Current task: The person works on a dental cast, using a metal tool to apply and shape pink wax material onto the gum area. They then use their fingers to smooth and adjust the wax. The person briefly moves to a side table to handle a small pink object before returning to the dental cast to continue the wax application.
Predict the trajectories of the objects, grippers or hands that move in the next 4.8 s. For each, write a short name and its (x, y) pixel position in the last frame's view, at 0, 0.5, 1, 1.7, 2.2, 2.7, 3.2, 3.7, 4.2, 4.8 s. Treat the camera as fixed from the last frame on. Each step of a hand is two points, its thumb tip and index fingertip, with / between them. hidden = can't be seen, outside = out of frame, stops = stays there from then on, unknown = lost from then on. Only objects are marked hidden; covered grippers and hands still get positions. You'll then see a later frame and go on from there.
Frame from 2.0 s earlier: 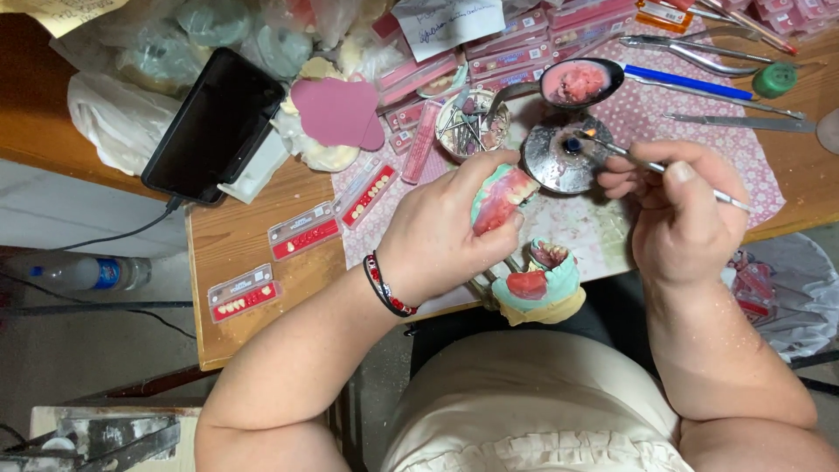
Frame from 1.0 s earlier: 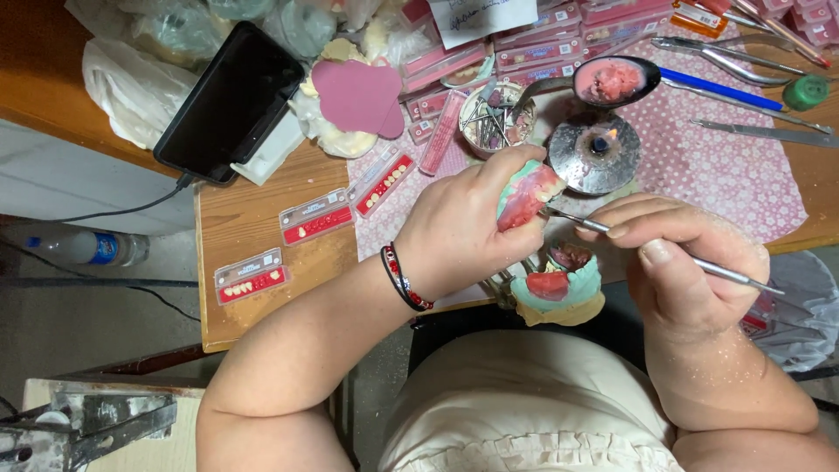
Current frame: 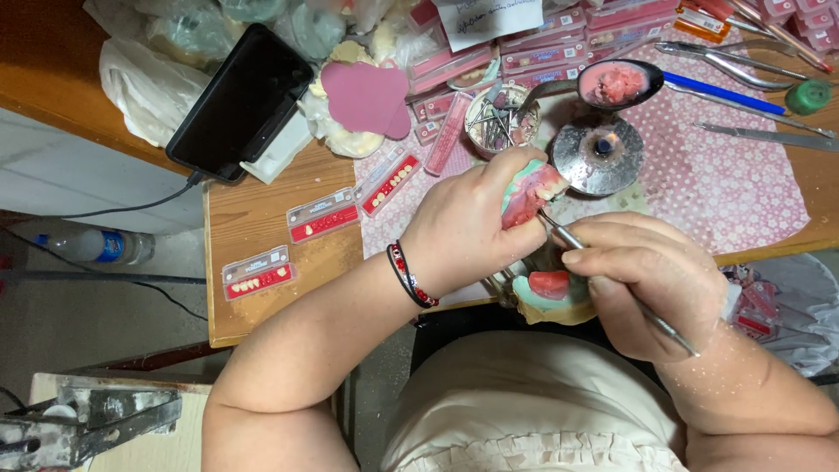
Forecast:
metal wax tool: (619, 283) (577, 247) (572, 169) (582, 130) (696, 68) (577, 161) (561, 144) (611, 183) (707, 59) (705, 157)
dental cast on articulator: (540, 244) (542, 242) (544, 246) (544, 248) (520, 224) (488, 235) stops
left hand: (533, 217)/(535, 154) (539, 217)/(537, 156) (549, 220)/(525, 161) (557, 229)/(530, 149) (507, 208)/(530, 147) (474, 234)/(512, 169) (469, 230)/(506, 167) (472, 229)/(515, 160) (464, 227)/(508, 169) (477, 245)/(506, 157)
right hand: (601, 273)/(574, 262) (603, 304)/(569, 261) (530, 208)/(548, 205) (544, 173)/(528, 162) (635, 55)/(683, 58) (565, 191)/(568, 202) (575, 183)/(569, 203) (577, 192)/(590, 218) (632, 61)/(683, 78) (608, 187)/(681, 177)

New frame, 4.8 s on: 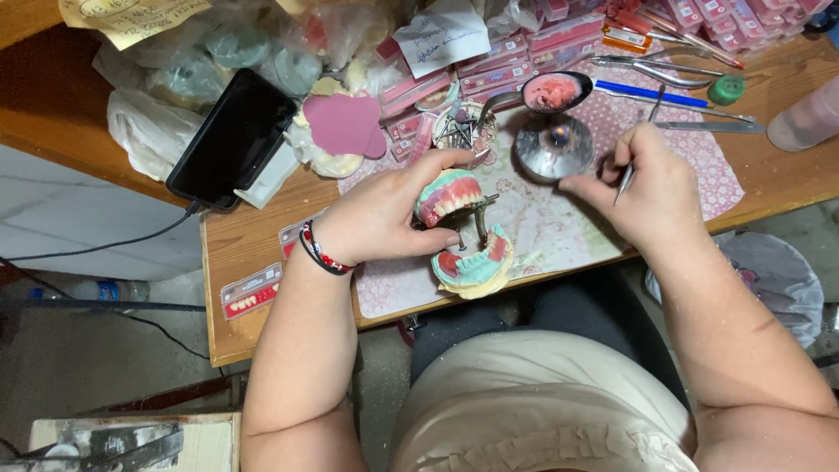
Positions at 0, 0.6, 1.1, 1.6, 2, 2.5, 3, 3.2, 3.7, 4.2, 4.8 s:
metal wax tool: (638, 147) (684, 107) (638, 159) (645, 168) stops
red tooth card with a single tooth: (290, 239) (290, 239) (290, 239) (290, 239) (290, 239) (290, 239) (313, 235) (313, 233) (300, 239) (339, 402) hidden
left hand: (452, 239)/(468, 160) (450, 234)/(463, 161) (398, 265)/(369, 201) (261, 347)/(261, 336) (227, 343)/(155, 339) (282, 259)/(283, 270) (285, 239)/(289, 252) (282, 238)/(290, 254) (230, 289)/(233, 284) (281, 311)/(286, 305) (476, 404)/(488, 397)
right hand: (566, 183)/(625, 167) (630, 169)/(625, 131) (648, 165)/(636, 156) (587, 247)/(621, 262) (375, 410)/(353, 390) (312, 344)/(331, 281) (312, 338)/(326, 280) (308, 338)/(321, 271) (318, 240)/(319, 239) (382, 388)/(366, 374) (602, 373)/(587, 361)

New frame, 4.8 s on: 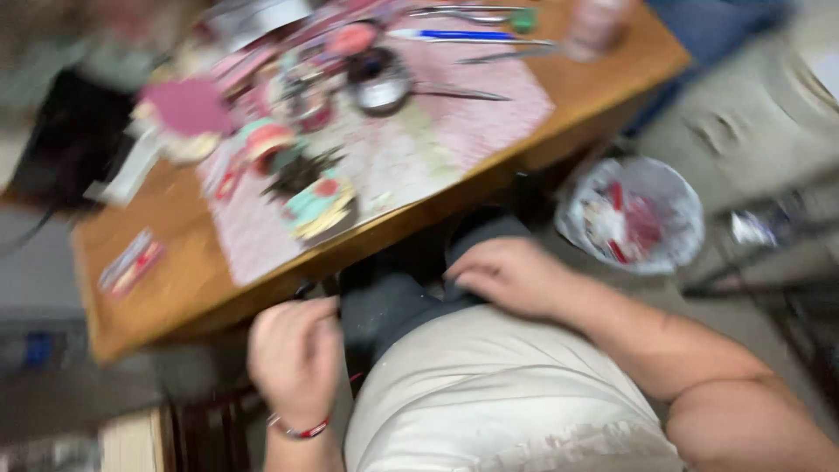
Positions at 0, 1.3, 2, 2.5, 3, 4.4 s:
left hand: (319, 317)/(333, 310) outside outside outside outside outside
right hand: (459, 279)/(450, 275) outside outside outside outside outside

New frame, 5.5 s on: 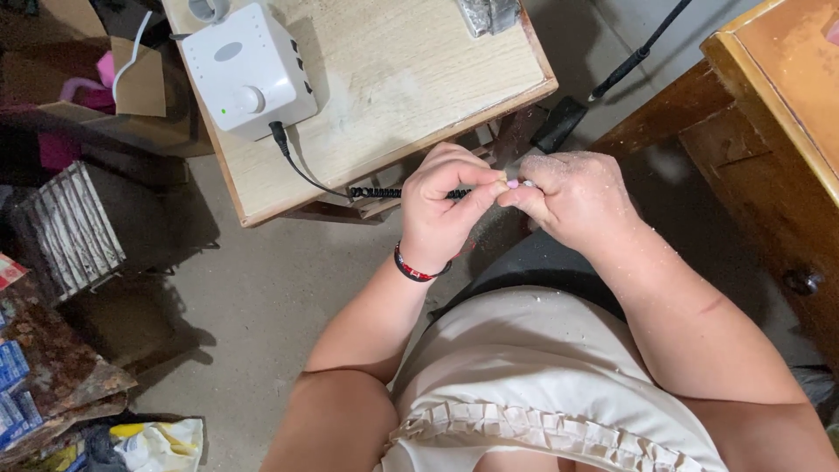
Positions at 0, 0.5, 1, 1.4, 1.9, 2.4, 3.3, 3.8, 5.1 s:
small artificial tooth: (502, 178) (507, 185) (506, 181) (506, 186) (506, 187) (509, 194) (506, 192) (504, 187) (504, 182)
right hand: (503, 191)/(534, 189) (506, 190)/(531, 208) (504, 188)/(531, 202) (500, 191)/(533, 201) (502, 200)/(536, 197) (501, 207)/(537, 201) (497, 198)/(529, 201) stops

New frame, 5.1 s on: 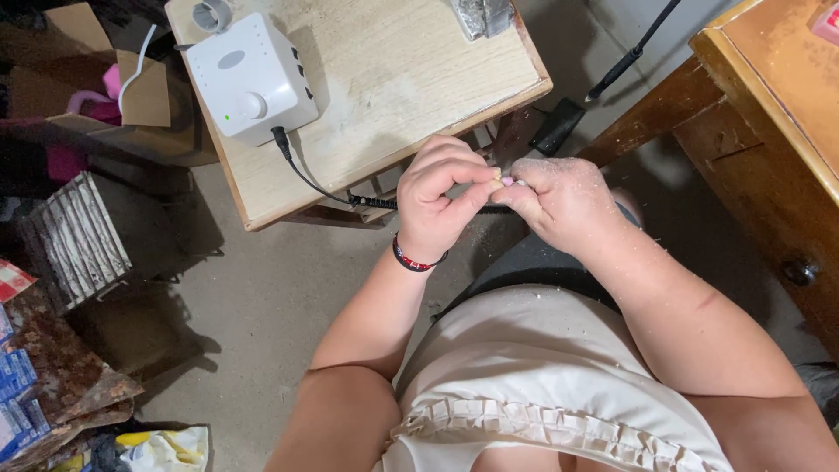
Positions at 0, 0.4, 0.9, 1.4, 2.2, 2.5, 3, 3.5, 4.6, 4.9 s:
small artificial tooth: (498, 177) (502, 181) (505, 191) (505, 189) (514, 186) (527, 182) hidden hidden hidden hidden
corded rotary handpiece: (524, 184) (530, 184) (532, 186) (534, 187) (575, 184) (576, 173) (549, 182) (589, 142) (364, 103) (411, 103)
left hand: (499, 178)/(495, 175) (501, 181)/(498, 178) (509, 188)/(505, 186) (507, 186)/(504, 187) (516, 191)/(507, 189) (525, 193)/(523, 180) (511, 182)/(508, 174) (312, 121)/(319, 111) (376, 131)/(376, 132) (441, 124)/(441, 119)
right hand: (496, 183)/(522, 198) (502, 191)/(533, 192) (498, 197)/(529, 193) (500, 197)/(534, 190) (513, 184)/(514, 186) (529, 179)/(526, 175) (519, 169)/(517, 172) (538, 169)/(575, 127) (689, 264)/(678, 211) outside

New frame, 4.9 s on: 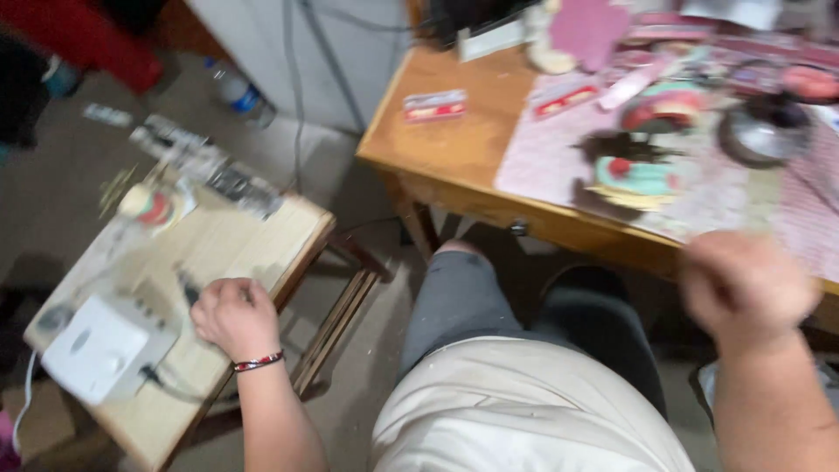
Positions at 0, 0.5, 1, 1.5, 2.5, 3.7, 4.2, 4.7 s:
metal wax tool: (813, 187) outside outside outside outside outside stops
dental cast on articulator: (645, 147) (645, 147) (645, 147) (627, 164) (673, 213) (672, 208) (664, 211) (661, 211)
round metal alcohol burner: (763, 128) (763, 128) (763, 128) (774, 130) (790, 126) stops
corded rotary handpiece: (193, 295) (273, 285) hidden hidden hidden hidden hidden hidden
left hand: (252, 288)/(249, 285) (563, 139)/(555, 140) (575, 122)/(591, 114) (642, 130)/(713, 79) (705, 167)/(735, 122) (720, 150)/(729, 124) (716, 146)/(712, 123) (716, 144)/(710, 118)
right hand: (707, 253)/(683, 244) outside outside outside outside outside outside outside

